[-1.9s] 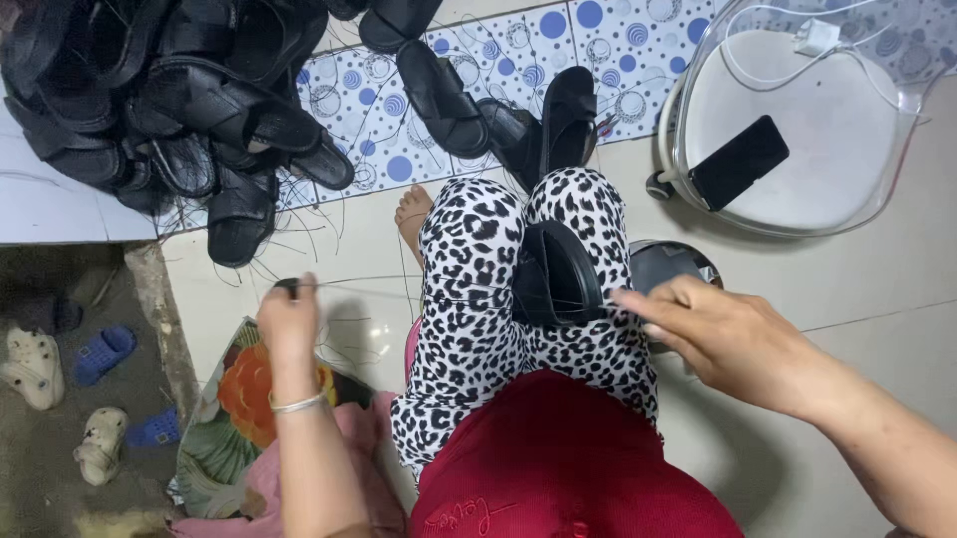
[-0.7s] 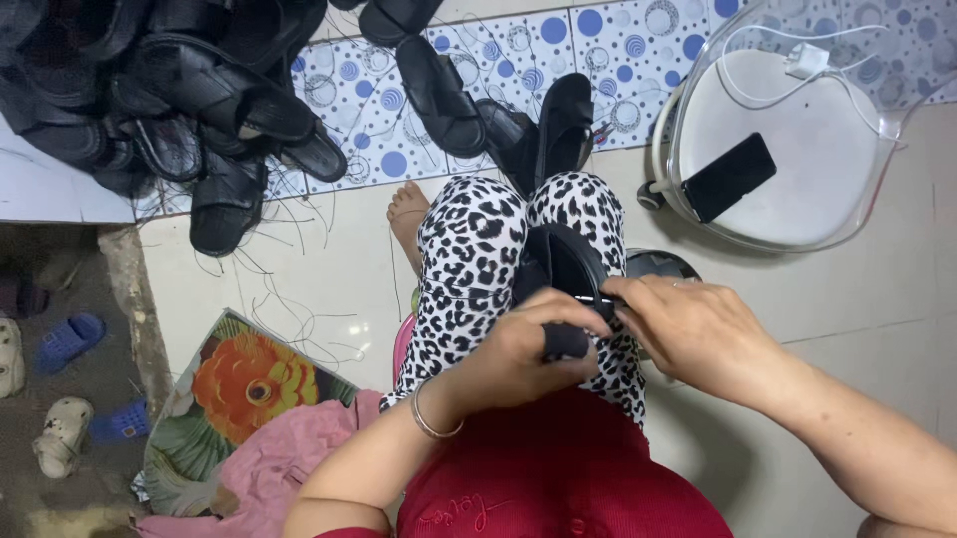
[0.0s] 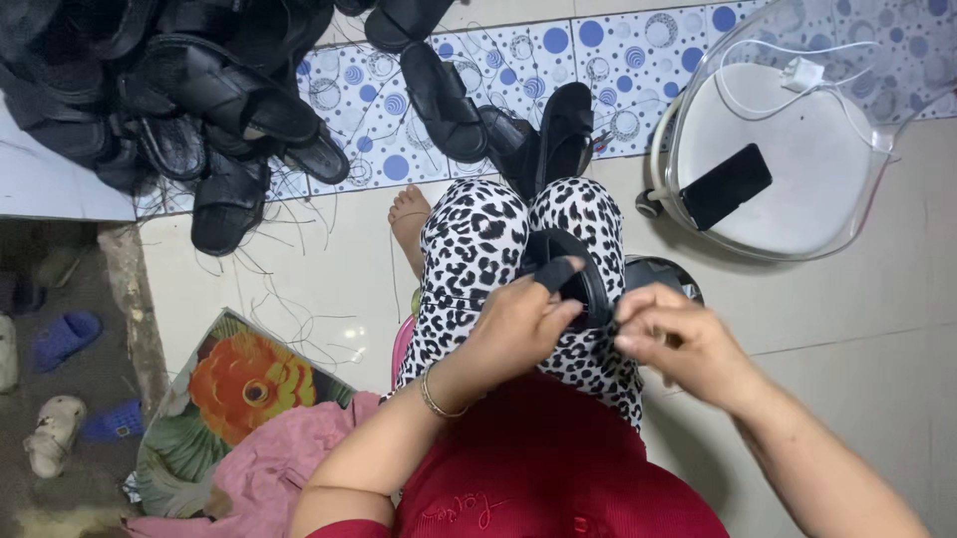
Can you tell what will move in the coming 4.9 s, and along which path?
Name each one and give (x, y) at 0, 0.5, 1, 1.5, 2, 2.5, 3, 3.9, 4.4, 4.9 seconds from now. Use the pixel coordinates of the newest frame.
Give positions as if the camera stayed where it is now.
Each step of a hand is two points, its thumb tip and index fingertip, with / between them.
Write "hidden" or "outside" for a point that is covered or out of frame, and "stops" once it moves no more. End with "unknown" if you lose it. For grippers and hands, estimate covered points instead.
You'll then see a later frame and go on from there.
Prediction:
wooden-handled stitching awl: (640, 332) (645, 334) (650, 336) (655, 338) (639, 303) (617, 305) (636, 308) (600, 301) (658, 313) (671, 291)
left hand: (573, 310)/(578, 263) (546, 316)/(556, 284) (399, 273)/(395, 252) (567, 310)/(548, 287) (558, 295)/(560, 289) (319, 259)/(313, 279) (596, 331)/(573, 252) (561, 298)/(562, 300) (562, 299)/(569, 260) (545, 301)/(554, 275)
right hand: (630, 344)/(630, 340) (611, 308)/(607, 306) unknown

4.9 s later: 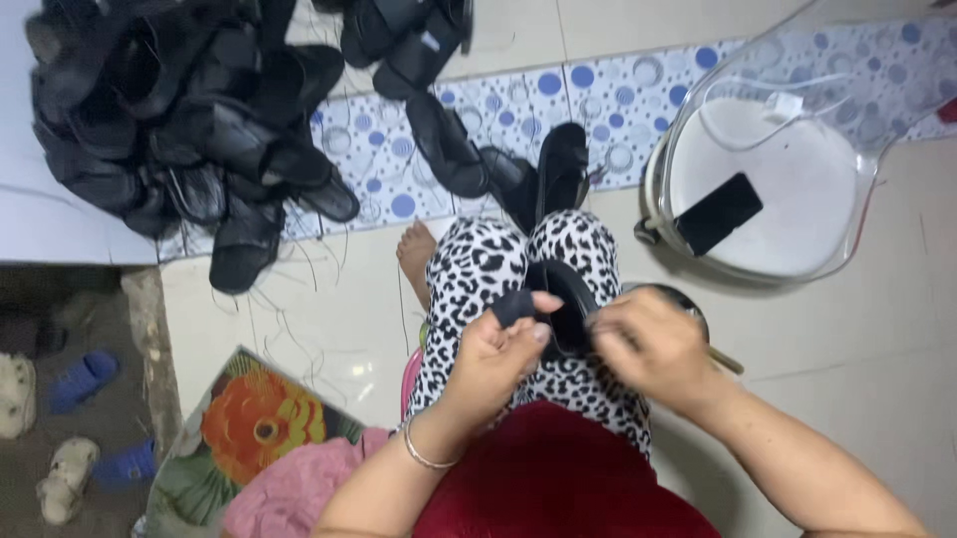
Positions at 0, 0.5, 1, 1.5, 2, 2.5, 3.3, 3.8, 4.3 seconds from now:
wooden-handled stitching awl: (662, 314) (673, 295) (652, 266) (600, 268) (620, 309) (618, 320) (640, 357) (594, 342) (608, 343)
black thread: hidden hidden (502, 310) (423, 322) (413, 323) hidden hidden hidden hidden
left hand: (542, 326)/(551, 301) (520, 337)/(547, 324) (421, 264)/(459, 272) (366, 305)/(364, 314) (325, 311)/(340, 335) (376, 318)/(356, 324) (597, 374)/(582, 293) (597, 364)/(584, 283) (594, 391)/(596, 383)
right hand: (603, 314)/(601, 312) (649, 283)/(646, 252) (630, 258)/(632, 300) (564, 275)/(553, 247) (598, 300)/(582, 280) (585, 313)/(582, 279) (660, 372)/(619, 351) (618, 350)/(612, 351) (615, 351)/(634, 351)

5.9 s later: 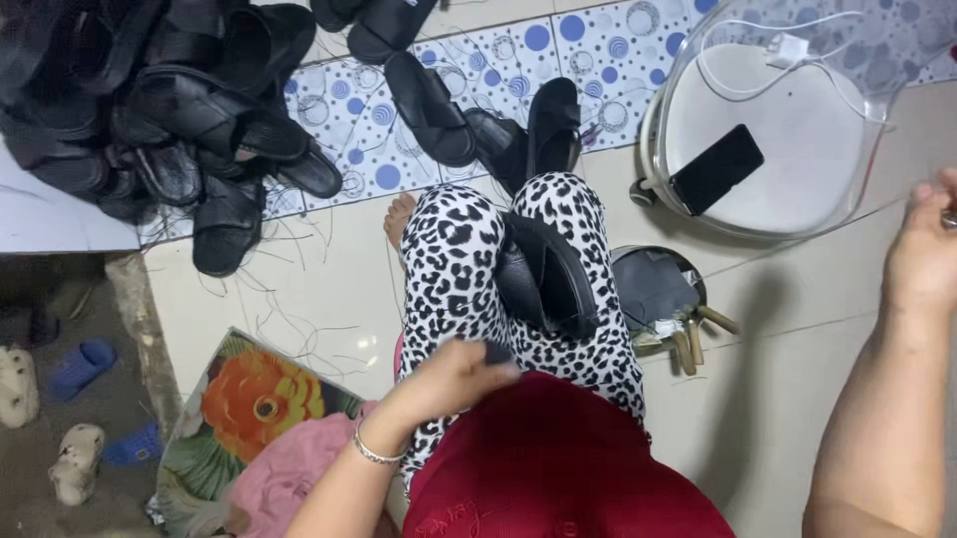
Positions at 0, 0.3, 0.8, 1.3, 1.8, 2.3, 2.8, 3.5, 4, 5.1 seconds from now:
black cross-strap sandal: (546, 276) (546, 276) (546, 276) (546, 276) (546, 276) (554, 270) (549, 276) (546, 273) (561, 290) (545, 287)
wooden-handled stitching awl: (947, 218) (895, 227) (795, 245) (693, 263) (619, 312) (600, 307) (594, 307) (594, 305) (653, 319) hidden
black thread: hidden hidden (466, 295) (354, 294) (556, 314) (538, 313) (523, 312) hidden hidden hidden
left hand: (518, 367)/(480, 383) (487, 298)/(525, 285) (380, 251)/(420, 252) (280, 284)/(285, 292) (543, 310)/(508, 255) (592, 328)/(571, 256) (493, 317)/(469, 330) (570, 361)/(583, 353) (567, 334)/(580, 303) (528, 304)/(535, 291)
right hand: (918, 195)/(921, 182) (601, 321)/(596, 295) (633, 247)/(629, 295) (680, 283)/(673, 214) (662, 324)/(601, 304) (644, 326)/(612, 309) (606, 312)/(600, 297) (606, 325)/(594, 296) (705, 342)/(634, 304) (688, 394)/(689, 419)

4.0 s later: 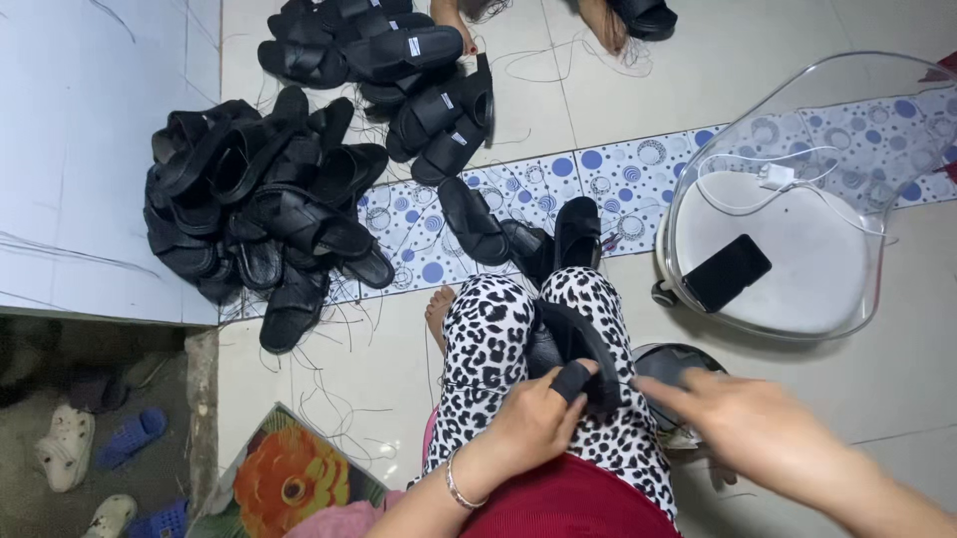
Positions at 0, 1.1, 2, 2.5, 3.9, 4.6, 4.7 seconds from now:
wooden-handled stitching awl: (665, 395) hidden (675, 422) (604, 430) (655, 375) (683, 351) (686, 348)
left hand: (581, 396)/(592, 366) (548, 369)/(555, 358) (545, 363)/(519, 390) (559, 415)/(568, 392) (500, 339)/(508, 332) (387, 364)/(354, 352) (444, 367)/(418, 354)
right hand: (716, 419)/(646, 379) (688, 448)/(693, 477) (644, 411)/(639, 426) (581, 423)/(572, 407) (638, 333)/(636, 377) (582, 342)/(579, 311) (590, 344)/(585, 323)

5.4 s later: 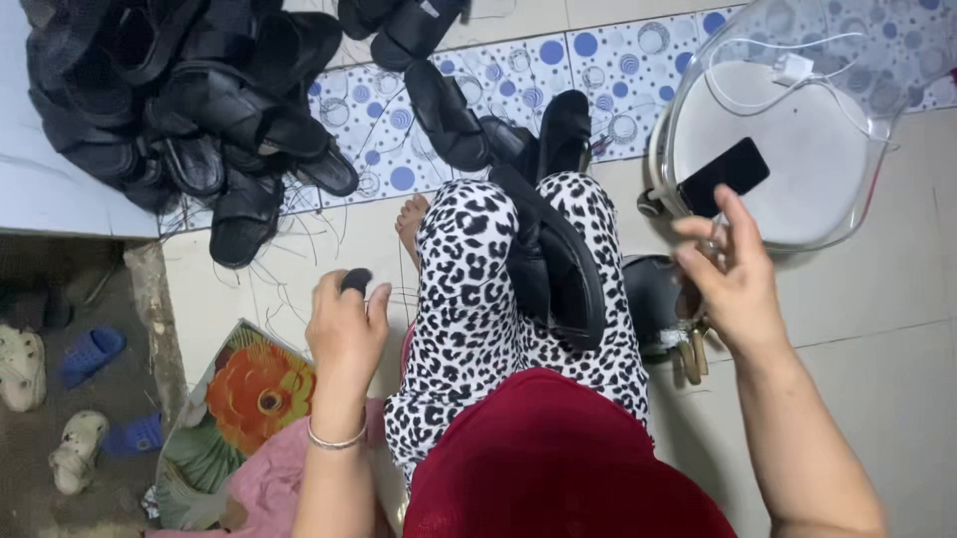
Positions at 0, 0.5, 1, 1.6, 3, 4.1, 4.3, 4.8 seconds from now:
wooden-handled stitching awl: (715, 247) (695, 256) (674, 265) (630, 318) (592, 308) (681, 336) (661, 343) (869, 253)
black thread: (407, 303) hidden hidden hidden (565, 296) (610, 326) (576, 322) (554, 300)
left hand: (392, 294)/(374, 288) (546, 342)/(524, 350) (454, 305)/(441, 281) (585, 340)/(573, 245) (550, 306)/(556, 296) (541, 306)/(544, 281) (533, 322)/(536, 295) (421, 276)/(425, 260)
right hand: (675, 255)/(707, 199) (574, 295)/(584, 248) (647, 274)/(653, 216) (645, 331)/(607, 311) (610, 318)/(604, 303) (638, 339)/(640, 354) (637, 347)/(629, 358) (851, 221)/(842, 224)

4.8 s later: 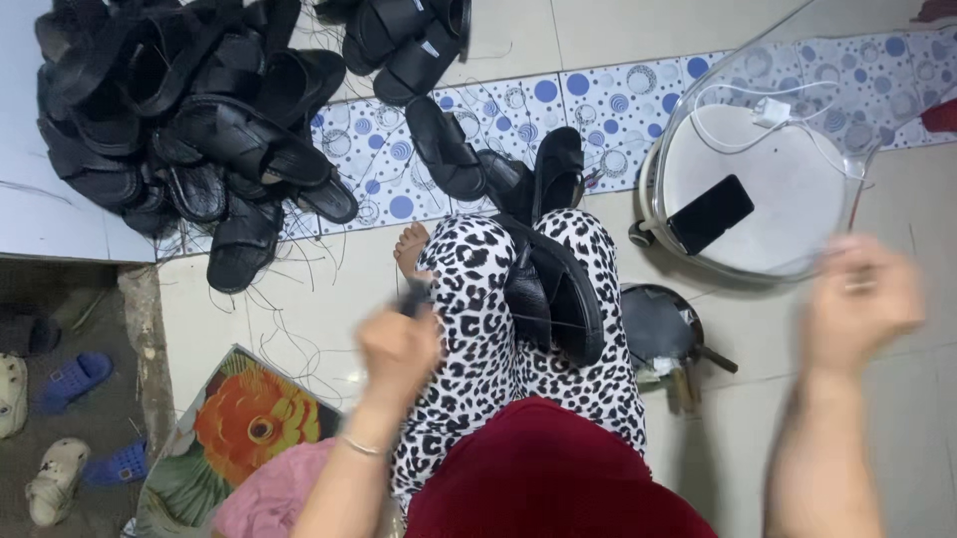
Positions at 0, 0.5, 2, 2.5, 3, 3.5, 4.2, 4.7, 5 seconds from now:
black cross-strap sandal: (552, 293) (552, 293) (554, 284) (550, 280) (550, 282) (552, 280) stops
wooden-handled stitching awl: (858, 279) (645, 328) (636, 328) (595, 326) (592, 324) (700, 336) (669, 316) (645, 338) hidden
left hand: (426, 300)/(430, 284) (606, 418)/(584, 419) (586, 360)/(563, 269) (582, 352)/(566, 296) (558, 314)/(566, 306) (557, 311)/(561, 272) (540, 334)/(551, 319) (499, 324)/(532, 314) (384, 265)/(419, 274)
right hand: (840, 248)/(831, 251) (613, 334)/(603, 305) (661, 353)/(608, 325) (605, 338)/(598, 319) (614, 337)/(599, 326) (690, 360)/(666, 321) (664, 293)/(659, 321) (611, 331)/(605, 296) (630, 315)/(628, 347)

